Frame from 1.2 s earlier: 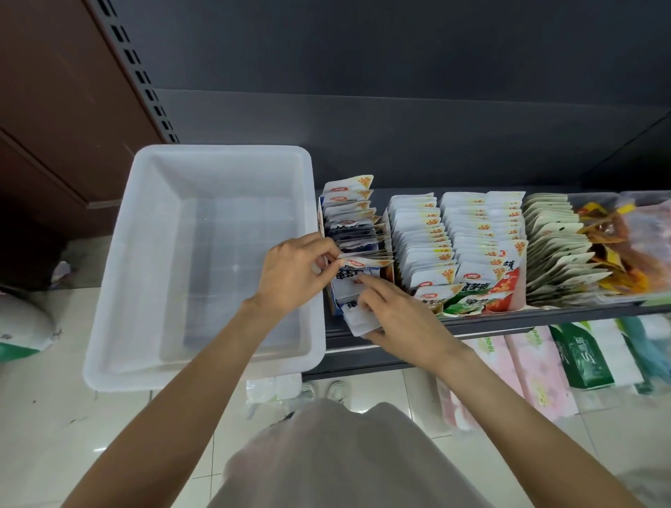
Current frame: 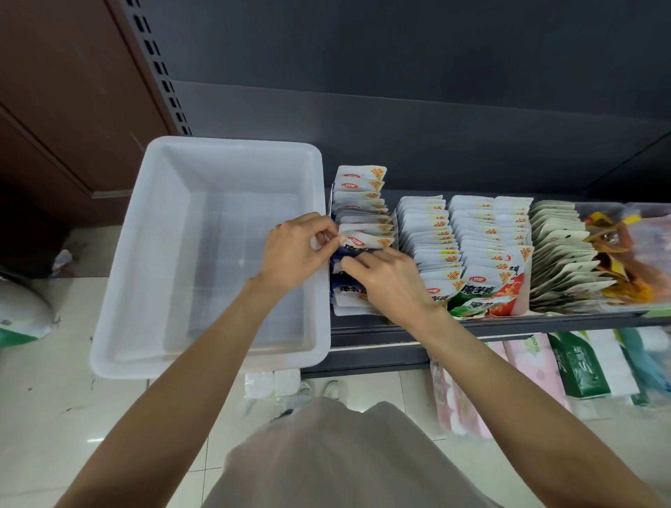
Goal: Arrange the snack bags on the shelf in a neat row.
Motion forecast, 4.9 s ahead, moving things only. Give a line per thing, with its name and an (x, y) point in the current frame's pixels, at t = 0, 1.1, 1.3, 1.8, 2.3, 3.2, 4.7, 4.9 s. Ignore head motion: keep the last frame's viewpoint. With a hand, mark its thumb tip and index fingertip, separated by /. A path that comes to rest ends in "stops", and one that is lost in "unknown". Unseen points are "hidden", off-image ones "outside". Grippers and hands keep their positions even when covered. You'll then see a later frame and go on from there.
row of blue and white snack bags: (360, 220) (357, 229) (356, 225) (365, 256) (366, 260) (365, 256) (367, 269) (369, 266)
blue and white snack bag: (351, 287) (351, 272) (353, 271) (364, 301) (365, 317) hidden (369, 312) (368, 312)
left hand: (341, 236)/(334, 239) (341, 279)/(330, 228) (348, 253)/(334, 212) (358, 287)/(343, 246) (354, 269)/(342, 238) (357, 253)/(348, 220) (354, 242)/(340, 219) (355, 240)/(340, 213)
right hand: (371, 267)/(350, 265) (350, 261)/(378, 212) (352, 259)/(394, 209) (365, 290)/(396, 240) (358, 310)/(391, 249) (365, 267)/(384, 233) (358, 222)/(357, 223) (359, 203)/(357, 198)

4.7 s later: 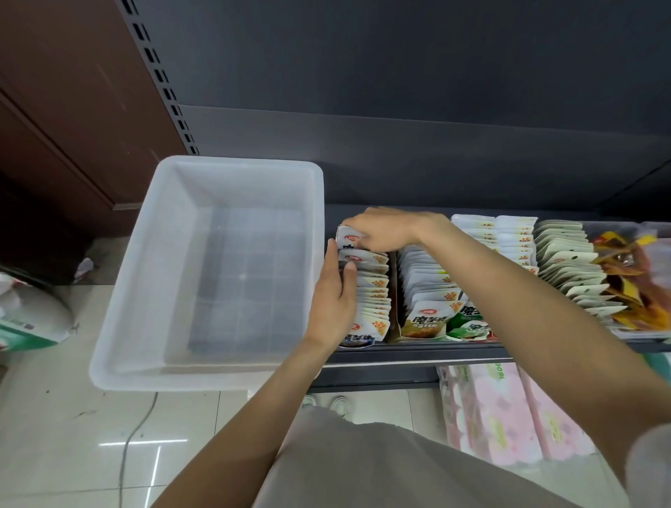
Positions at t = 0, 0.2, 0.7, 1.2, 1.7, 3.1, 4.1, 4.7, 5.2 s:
row of blue and white snack bags: (364, 287) (364, 285) (358, 277) (361, 278) (359, 278) (365, 284) (363, 283) (366, 274) (367, 275)
blue and white snack bag: (362, 332) (360, 332) (356, 324) (356, 324) (355, 320) (359, 328) (359, 328) (371, 316) (372, 317)
left hand: (350, 261)/(338, 236) (351, 258)/(338, 231) (348, 236)/(338, 213) (337, 251)/(327, 218) (343, 258)/(355, 242) (360, 256)/(350, 234) (362, 226)/(359, 203) (381, 319)/(345, 256) (377, 313)/(347, 257)
right hand: (356, 240)/(356, 241) (355, 222)/(354, 216) (358, 249)/(377, 216) (374, 312)/(395, 249) (357, 289)/(384, 241) (364, 281)/(390, 242) (371, 265)/(377, 233) (380, 347)/(378, 328) (383, 344)/(379, 327)

